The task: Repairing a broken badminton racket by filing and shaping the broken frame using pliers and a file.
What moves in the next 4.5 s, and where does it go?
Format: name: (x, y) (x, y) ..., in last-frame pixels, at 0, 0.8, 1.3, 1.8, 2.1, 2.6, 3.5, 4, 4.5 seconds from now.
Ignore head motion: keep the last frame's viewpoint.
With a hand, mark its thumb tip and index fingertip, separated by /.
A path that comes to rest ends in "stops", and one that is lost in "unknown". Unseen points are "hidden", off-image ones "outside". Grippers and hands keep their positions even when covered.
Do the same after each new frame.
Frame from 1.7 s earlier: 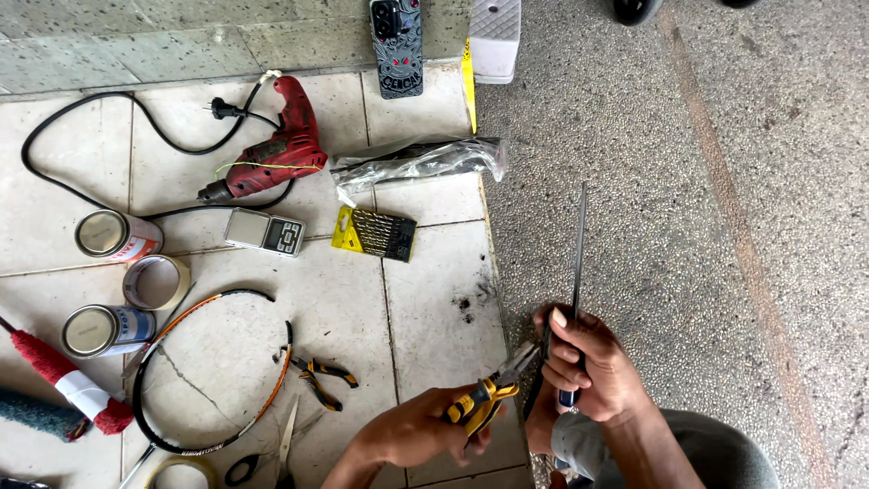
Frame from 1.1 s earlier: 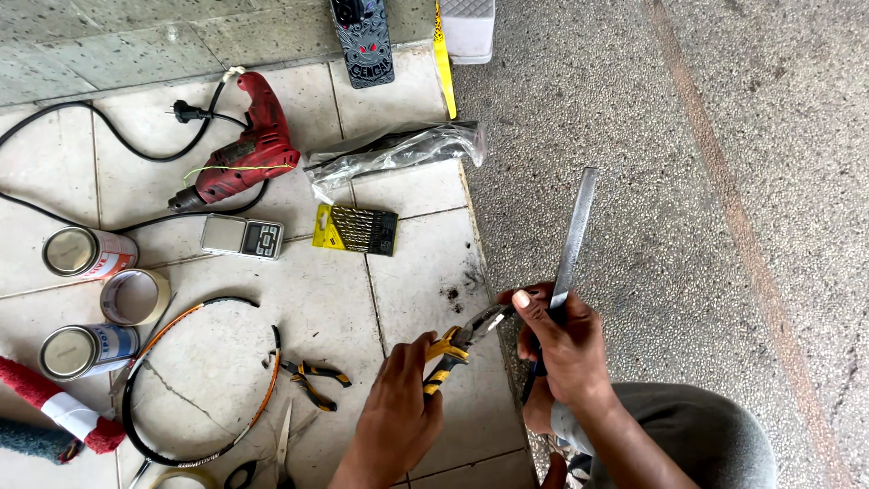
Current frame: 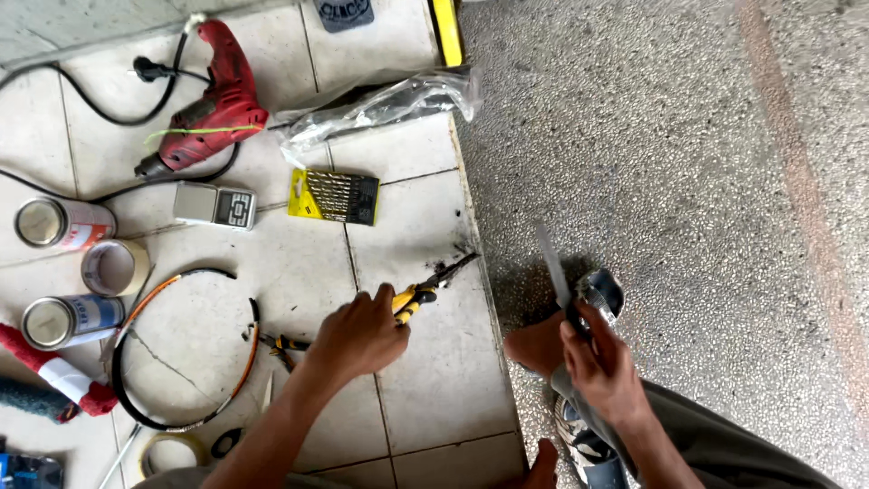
large yellow-and-black pliers: (411, 299) (419, 292) (323, 367) outside outside (229, 442) (184, 424) (168, 438) (176, 433)
flat metal file with blue handle: (563, 295) (500, 235) (520, 270) (333, 292) (294, 271) (276, 287) (290, 275) (267, 300) (255, 313)
short black racket frame fragment: (460, 264) (461, 257) (351, 281) (129, 406) (83, 429) (181, 364) (136, 353) (137, 365) (149, 358)
left hand: (393, 331)/(386, 309) (398, 322)/(396, 306) (311, 424)/(315, 398) outside outside outside/(261, 441) (196, 458)/(203, 413) (184, 452)/(158, 438) (206, 458)/(150, 445)
right hand: (573, 331)/(559, 317) (515, 283)/(502, 248) (510, 300)/(509, 307) (332, 319)/(353, 343) (300, 298)/(310, 322) (277, 320)/(290, 330) (293, 308)/(306, 316) (277, 334)/(290, 339) (267, 345)/(283, 350)

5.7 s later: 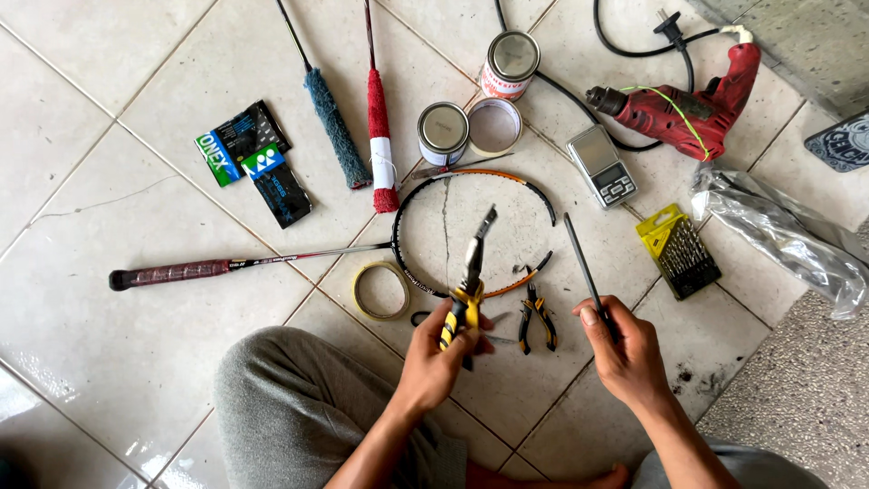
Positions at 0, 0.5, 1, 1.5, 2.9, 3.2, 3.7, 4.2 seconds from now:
large yellow-and-black pliers: (466, 299) (465, 301) (460, 302) (489, 326) (472, 329) (483, 334) stops
flat metal file with blue handle: (592, 288) (591, 281) (558, 274) (510, 241) (555, 249) (530, 267) (533, 274) (547, 280)
short black racket frame fragment: (486, 223) (491, 226) (488, 235) (527, 274) (505, 267) (518, 279) (539, 276) (529, 285)
left hand: (473, 334)/(480, 310) (474, 333)/(477, 326) (456, 345)/(462, 308) (471, 364)/(478, 327) (461, 378)/(473, 344) (466, 383)/(483, 342) (474, 383)/(487, 342) (468, 380)/(481, 338)
right hand: (586, 316)/(577, 325) (589, 315)/(582, 308) (587, 321)/(578, 289) (550, 287)/(528, 248) (588, 304)/(569, 263) (572, 316)/(549, 275) (575, 325)/(556, 282) (585, 333)/(565, 288)

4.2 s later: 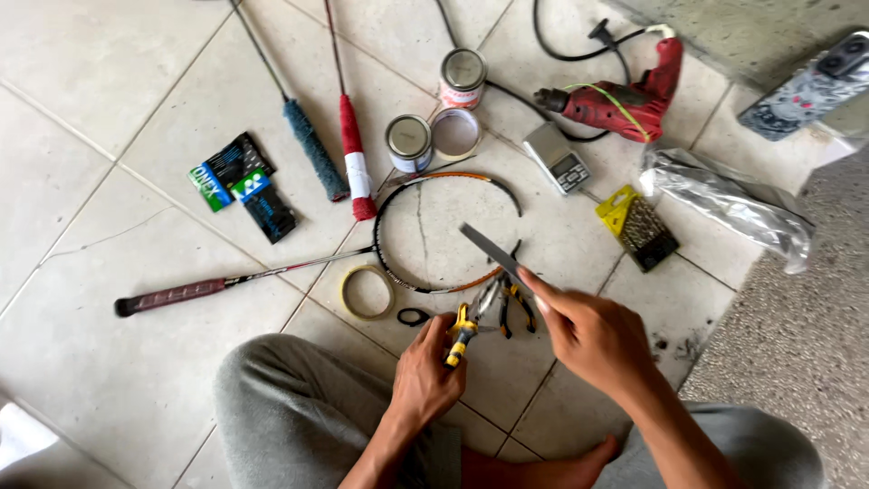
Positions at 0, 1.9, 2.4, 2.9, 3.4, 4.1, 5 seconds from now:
large yellow-and-black pliers: (466, 325) (579, 402) (639, 331) (592, 331) (581, 353) (656, 351) (632, 343)
flat metal file with blue handle: (508, 262) hidden (779, 483) (749, 451) (720, 420) (736, 346) (692, 349)
short black racket frame fragment: (498, 273) (645, 367) (690, 298) (632, 310) (627, 342) (693, 334) (673, 327)
left hand: (451, 367)/(460, 327) (588, 444)/(573, 409) (629, 340)/(623, 349) (587, 333)/(567, 357) (580, 352)/(561, 366) (659, 352)/(639, 370) (628, 325)/(626, 379)

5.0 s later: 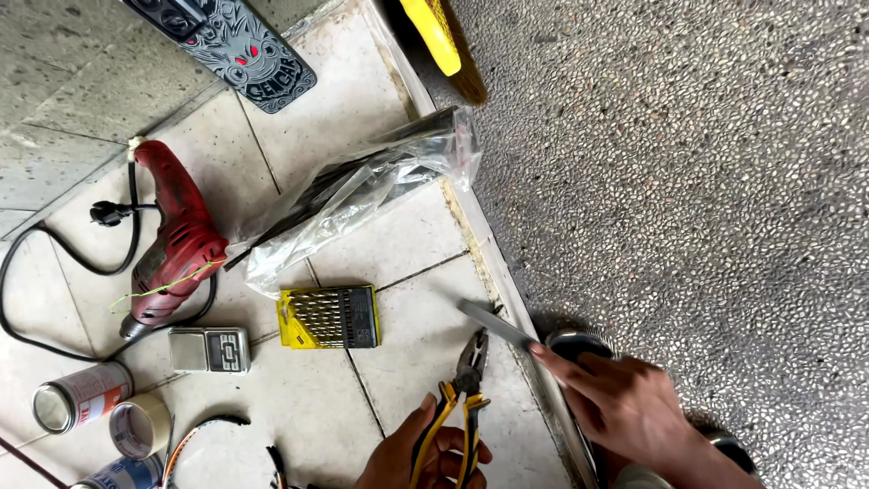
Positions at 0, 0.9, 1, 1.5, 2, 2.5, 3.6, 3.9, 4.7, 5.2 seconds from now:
large yellow-and-black pliers: (458, 405) (440, 398) (432, 396) (435, 376) (437, 375) (441, 383) (451, 385) (472, 411) outside outside
flat metal file with blue handle: (516, 336) (517, 337) (517, 338) (509, 326) (525, 329) (517, 324) (494, 304) (630, 310) hidden hidden
short black racket frame fragment: (489, 321) (488, 322) (485, 325) (487, 322) (487, 322) (490, 322) (493, 327) (531, 344) outside outside
left hand: (434, 393)/(483, 458) (426, 453)/(427, 429) (416, 435)/(430, 419) (427, 392)/(402, 436) (428, 389)/(389, 433) (446, 411)/(420, 412) (449, 400)/(420, 442) (472, 437)/(471, 449) outside outside
right hand: (570, 372)/(541, 344) (576, 385)/(539, 352) (577, 387)/(543, 354) (570, 378)/(536, 345) (580, 381)/(553, 350) (563, 371)/(538, 338) (558, 352)/(525, 322) (648, 362)/(654, 307) unknown

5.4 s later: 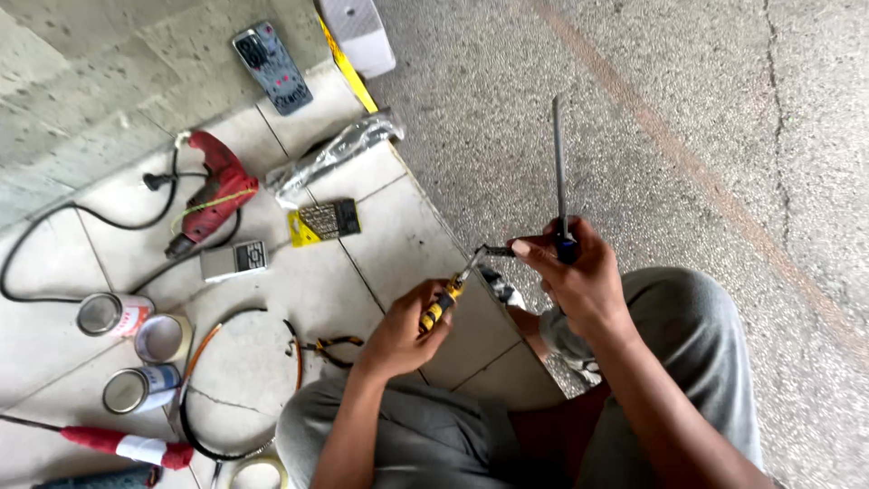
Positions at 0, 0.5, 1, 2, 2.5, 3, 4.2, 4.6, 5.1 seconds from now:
large yellow-and-black pliers: (447, 295) (421, 279) (416, 279) (423, 275) (425, 283) (424, 281) (427, 279) (427, 280) (427, 289)
flat metal file with blue handle: (561, 190) (506, 186) (514, 234) (464, 223) (472, 227) (472, 218) (477, 254) (477, 240) (476, 242)
short black racket frame fragment: (498, 251) (478, 254) (450, 247) (454, 244) (454, 251) stops
left hand: (448, 315)/(456, 294) (396, 305)/(406, 270) (398, 310)/(396, 275) (393, 291)/(404, 272) (395, 307)/(404, 282) (399, 303)/(403, 277) (397, 300)/(403, 281) (398, 304)/(404, 284) (403, 316)/(407, 287)
right hand: (517, 243)/(546, 236) (486, 246)/(508, 226) (534, 255)/(525, 239) (495, 249)/(478, 227) (500, 252)/(485, 229) (500, 248)/(487, 225) (506, 276)/(489, 255) (503, 264)/(489, 243) (503, 264)/(490, 240)

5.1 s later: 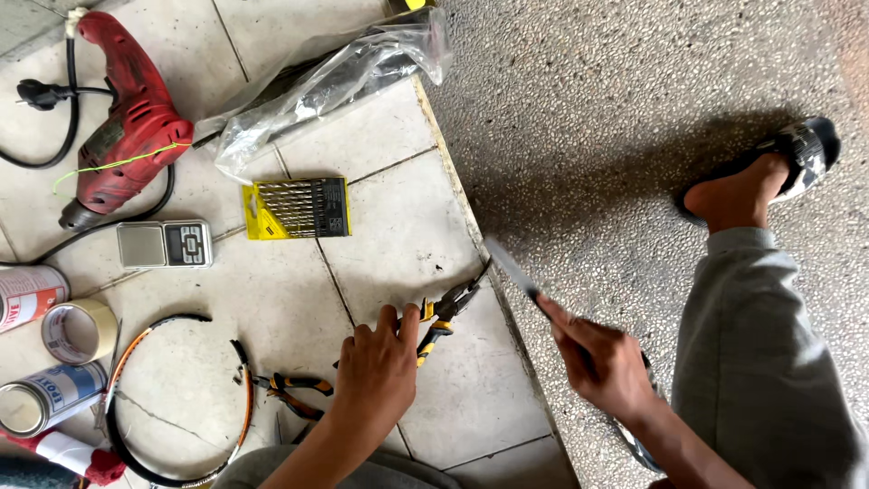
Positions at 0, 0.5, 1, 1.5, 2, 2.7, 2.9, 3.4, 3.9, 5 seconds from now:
large yellow-and-black pliers: (437, 319) (433, 320) (429, 323) (426, 320) (414, 308) (414, 314) (418, 315) (419, 312) (423, 311) (429, 311)
flat metal file with blue handle: (523, 280) (517, 278) (514, 283) (515, 283) (516, 263) (481, 251) (501, 268) (502, 279) (495, 273) (500, 228)
short black racket frame fragment: (483, 270) (480, 271) (478, 271) (476, 268) (469, 249) (463, 253) (462, 256) (465, 252) (469, 244) (472, 244)
left hand: (397, 353)/(408, 315) (395, 371)/(410, 325) (403, 363)/(414, 341) (409, 358)/(429, 345) (406, 351)/(421, 330) (415, 355)/(427, 336) (419, 354)/(429, 338) (421, 354)/(432, 337) (420, 354)/(439, 337) (428, 354)/(446, 345)
right hand: (556, 324)/(546, 289) (548, 323)/(541, 288) (542, 332)/(532, 295) (544, 328)/(535, 296) (545, 317)/(528, 284) (524, 301)/(502, 267) (539, 317)/(520, 280) (540, 328)/(520, 290) (529, 319)/(509, 285) (532, 280)/(516, 250)

